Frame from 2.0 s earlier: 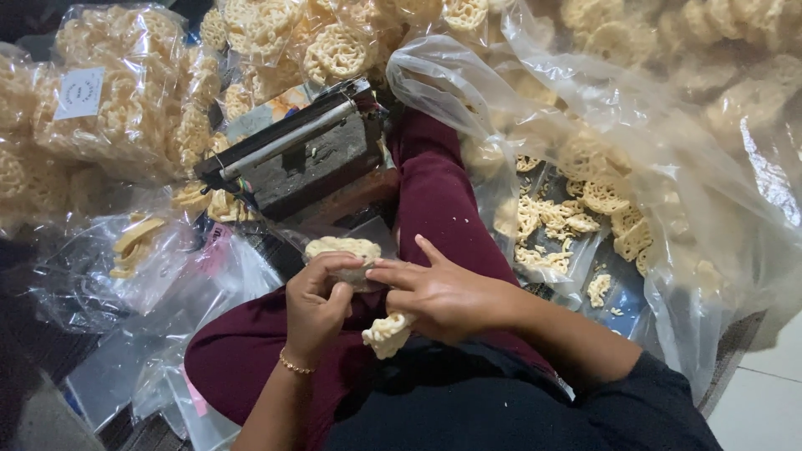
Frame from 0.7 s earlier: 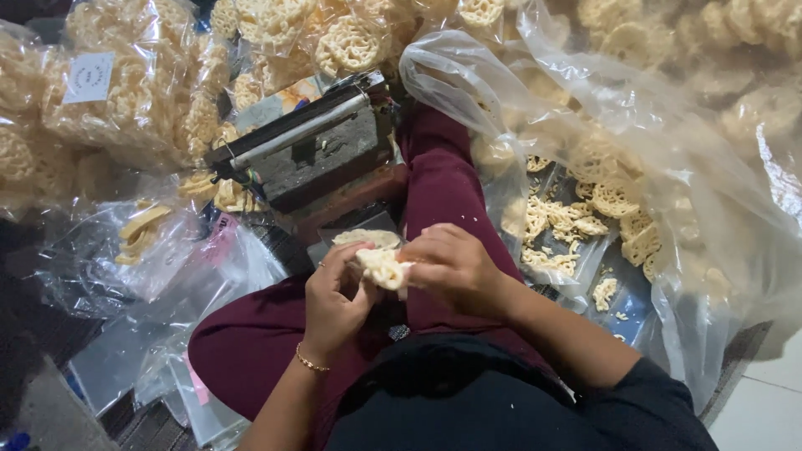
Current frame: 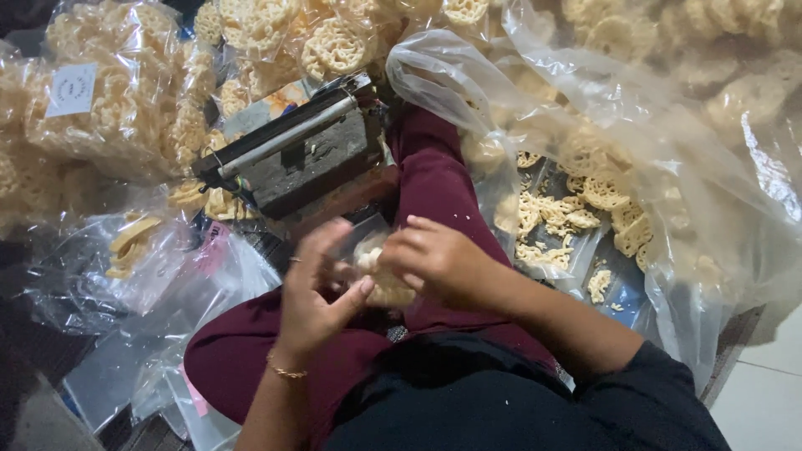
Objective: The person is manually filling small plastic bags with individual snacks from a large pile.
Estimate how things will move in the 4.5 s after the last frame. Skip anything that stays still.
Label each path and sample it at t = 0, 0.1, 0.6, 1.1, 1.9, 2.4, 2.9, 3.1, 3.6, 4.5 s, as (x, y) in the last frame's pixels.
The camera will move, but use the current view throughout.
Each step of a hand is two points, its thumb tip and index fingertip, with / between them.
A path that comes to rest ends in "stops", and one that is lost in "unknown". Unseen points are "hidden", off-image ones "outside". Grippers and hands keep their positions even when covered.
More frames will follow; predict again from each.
small clear plastic bag with crackers: (380, 272) (378, 281) (408, 295) (406, 299) (409, 293) (428, 286) (418, 298) (420, 311) (408, 298) (428, 279)
pale lattice cracker: (373, 258) (391, 252) (408, 256) (410, 257) (421, 246) (438, 274) (418, 287) (423, 296) (410, 292) (421, 273)
left hand: (373, 281)/(349, 224) (371, 303)/(351, 224) (407, 291)/(404, 260) (414, 275)/(412, 254) (412, 269)/(414, 248) (439, 275)/(440, 238) (422, 304)/(422, 265) (430, 302)/(437, 273) (399, 264)/(411, 272) (428, 306)/(421, 265)
right hand: (391, 268)/(377, 258) (405, 257)/(393, 240) (415, 246)/(408, 222) (417, 261)/(400, 230) (433, 248)/(423, 221) (468, 249)/(455, 232) (439, 288)/(429, 272) (442, 298)/(420, 285) (566, 191)/(567, 181) (556, 217)/(562, 202)

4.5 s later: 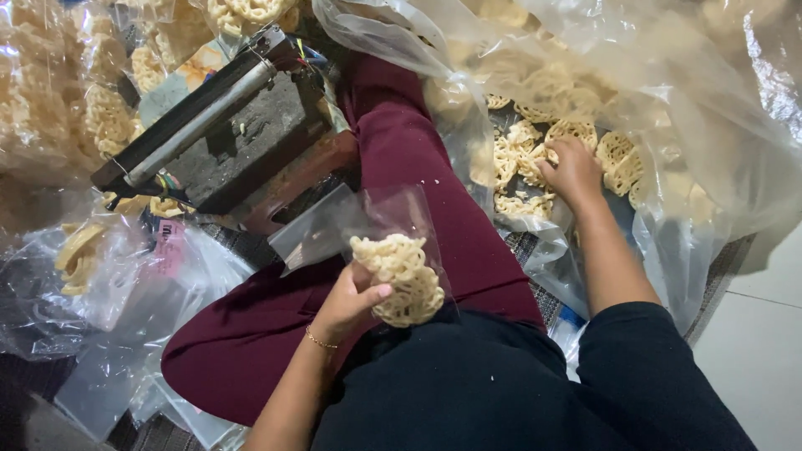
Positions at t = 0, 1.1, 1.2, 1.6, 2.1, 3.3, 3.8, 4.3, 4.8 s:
small clear plastic bag with crackers: (399, 263) (338, 229) (338, 227) (331, 223) (333, 219) (404, 290) (399, 304) (395, 315) (384, 325)
pale lattice cracker: (390, 258) (330, 225) (330, 223) (319, 218) (323, 215) (393, 280) (393, 296) (393, 306) hidden
round lattice cracker: hidden hidden hidden hidden (595, 108) (414, 253) (415, 272) (413, 287) (409, 294)
left hand: (400, 295)/(391, 246) (329, 247)/(341, 215) (329, 246)/(340, 213) (323, 244)/(330, 211) (318, 236)/(315, 198) (401, 287)/(405, 241) (389, 274)/(409, 251) (384, 276)/(402, 248) (392, 298)/(403, 257)
right hand: (538, 163)/(544, 145) (543, 152)/(562, 140) (537, 155)/(564, 115) (592, 71)/(629, 77) (548, 141)/(569, 104) (428, 226)/(403, 212) (425, 276)/(384, 257) (426, 290)/(386, 282) (426, 296)/(371, 290)

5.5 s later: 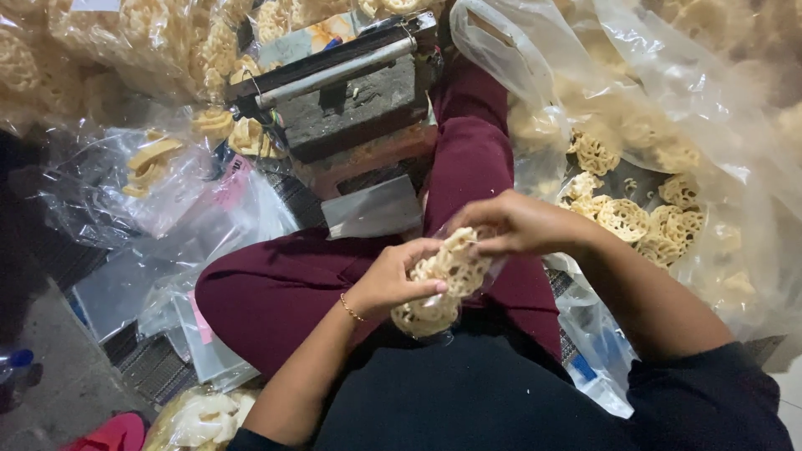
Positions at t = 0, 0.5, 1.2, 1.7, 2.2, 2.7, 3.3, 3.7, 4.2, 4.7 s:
small clear plastic bag with crackers: (439, 286) (433, 282) (427, 267) (438, 250) (443, 241) (454, 266) (452, 260) (437, 245) (421, 226) (386, 159)
round lattice cracker: (460, 261) (445, 255) (439, 239) (449, 219) (453, 217) (466, 234) (459, 245) (444, 235) (422, 224) hidden
left hand: (447, 296)/(450, 251) (438, 271)/(443, 236) (431, 236)/(435, 210) (437, 249)/(431, 171) (443, 257)/(443, 208) (461, 280)/(455, 207) (454, 266)/(448, 214) (407, 213)/(423, 203) (371, 208)/(377, 190) (348, 165)/(347, 168)
right hand: (468, 251)/(451, 241) (451, 243)/(433, 217) (450, 219)/(452, 223) (466, 187)/(461, 199) (470, 185)/(468, 189) (478, 224)/(456, 212) (473, 216)/(471, 191) (485, 191)/(466, 196) (489, 204)/(471, 203) (427, 148)/(423, 149)

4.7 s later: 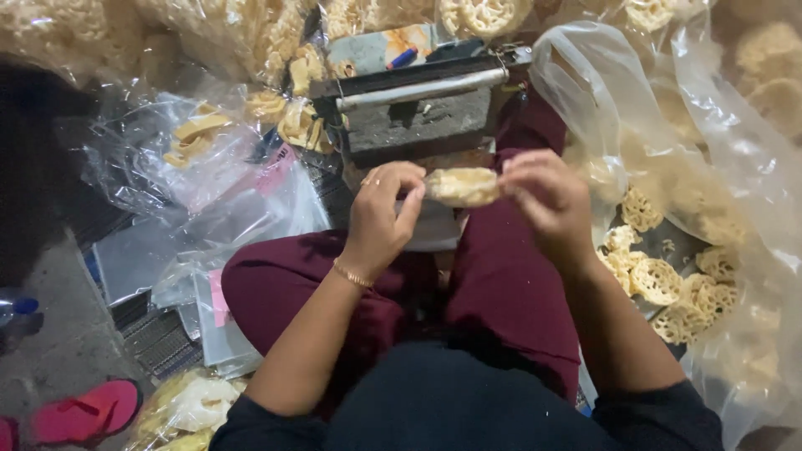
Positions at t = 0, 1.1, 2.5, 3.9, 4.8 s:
small clear plastic bag with crackers: (462, 187) (431, 186) (455, 327) hidden hidden
empty small clear plastic bag: (426, 231) (426, 231) (426, 231) (408, 223) (510, 311)
left hand: (423, 186)/(421, 188) (394, 150)/(397, 154) (474, 333)/(457, 311) (394, 252)/(394, 248) (399, 251)/(402, 238)
right hand: (505, 183)/(502, 184) (469, 138)/(481, 113) (456, 373)/(456, 323) (603, 215)/(610, 202) (645, 283)/(666, 276)

